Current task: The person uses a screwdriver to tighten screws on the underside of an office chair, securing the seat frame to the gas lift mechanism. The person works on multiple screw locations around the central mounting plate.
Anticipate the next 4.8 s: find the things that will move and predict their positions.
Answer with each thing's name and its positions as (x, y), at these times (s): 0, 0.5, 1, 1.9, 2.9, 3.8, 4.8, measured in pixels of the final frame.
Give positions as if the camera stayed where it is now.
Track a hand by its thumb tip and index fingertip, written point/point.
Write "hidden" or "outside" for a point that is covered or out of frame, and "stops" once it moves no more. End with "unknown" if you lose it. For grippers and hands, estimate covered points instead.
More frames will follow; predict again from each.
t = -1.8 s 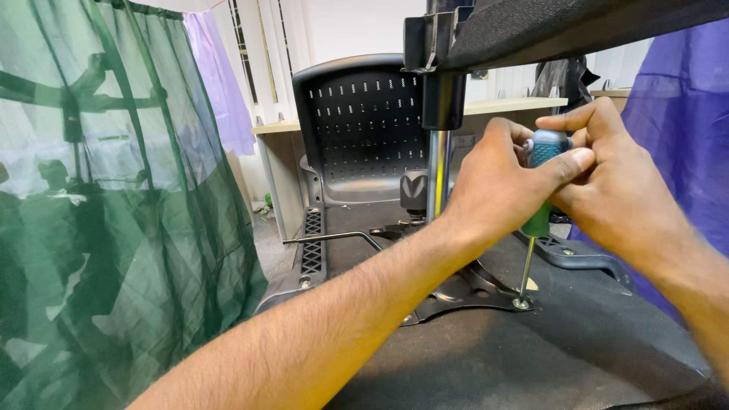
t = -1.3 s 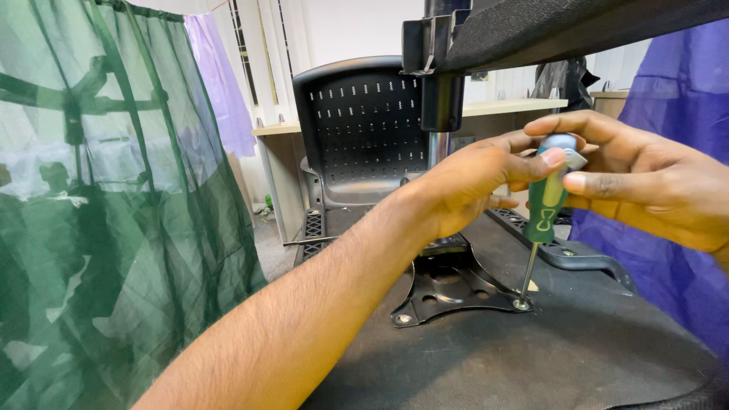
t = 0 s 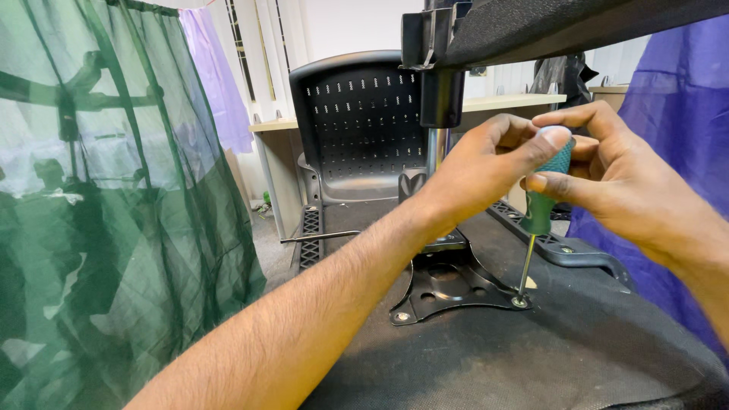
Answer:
green-handled screwdriver: (539, 210) (534, 209) (533, 208) (527, 209) stops
left hand: (559, 143)/(538, 136) (565, 161)/(551, 144) (565, 154)/(533, 145) (568, 164)/(518, 149) (553, 157)/(511, 155) (564, 160)/(517, 152) (547, 171)/(515, 162)
right hand: (540, 179)/(540, 131) (543, 182)/(528, 129) (543, 178)/(534, 124) (528, 183)/(538, 123) (518, 183)/(536, 129) (522, 181)/(534, 122) (526, 190)/(530, 122)

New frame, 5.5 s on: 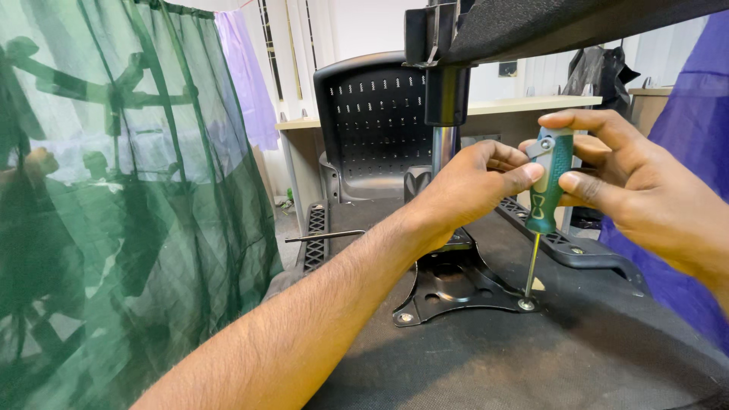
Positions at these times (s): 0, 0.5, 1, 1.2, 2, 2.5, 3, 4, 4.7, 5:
green-handled screwdriver: (543, 208) (544, 217) (557, 209) (557, 208) (556, 207) (557, 208) (554, 213) (563, 217) (570, 211) (565, 220)
left hand: (537, 170)/(524, 165) (583, 170)/(531, 139) (574, 164)/(557, 148) (564, 158)/(562, 153) (574, 157)/(557, 130) (576, 155)/(564, 133) (599, 156)/(581, 142) (619, 173)/(558, 166) (574, 160)/(553, 190) (633, 169)/(565, 158)
right hand: (563, 180)/(542, 128) (549, 196)/(550, 131) (587, 172)/(557, 127) (583, 171)/(563, 126) (570, 186)/(571, 122) (571, 182)/(572, 126) (560, 185)/(569, 126) (566, 186)/(597, 128) (594, 175)/(586, 129) (566, 177)/(592, 126)

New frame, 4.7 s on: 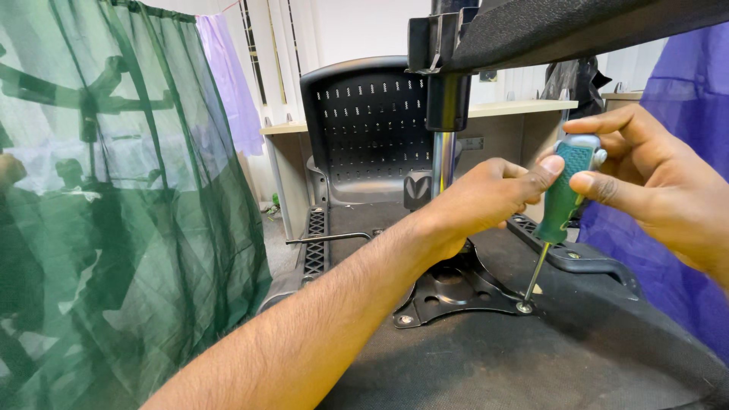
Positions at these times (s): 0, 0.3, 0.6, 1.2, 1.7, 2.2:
left hand: (559, 165)/(539, 194) (615, 173)/(550, 163) (590, 165)/(558, 157) (552, 152)/(541, 175) (589, 165)/(553, 152) (565, 159)/(574, 143)
right hand: (578, 178)/(570, 135) (551, 181)/(575, 131) (554, 190)/(570, 131) (575, 180)/(580, 131) (554, 189)/(572, 135) (570, 191)/(550, 140)

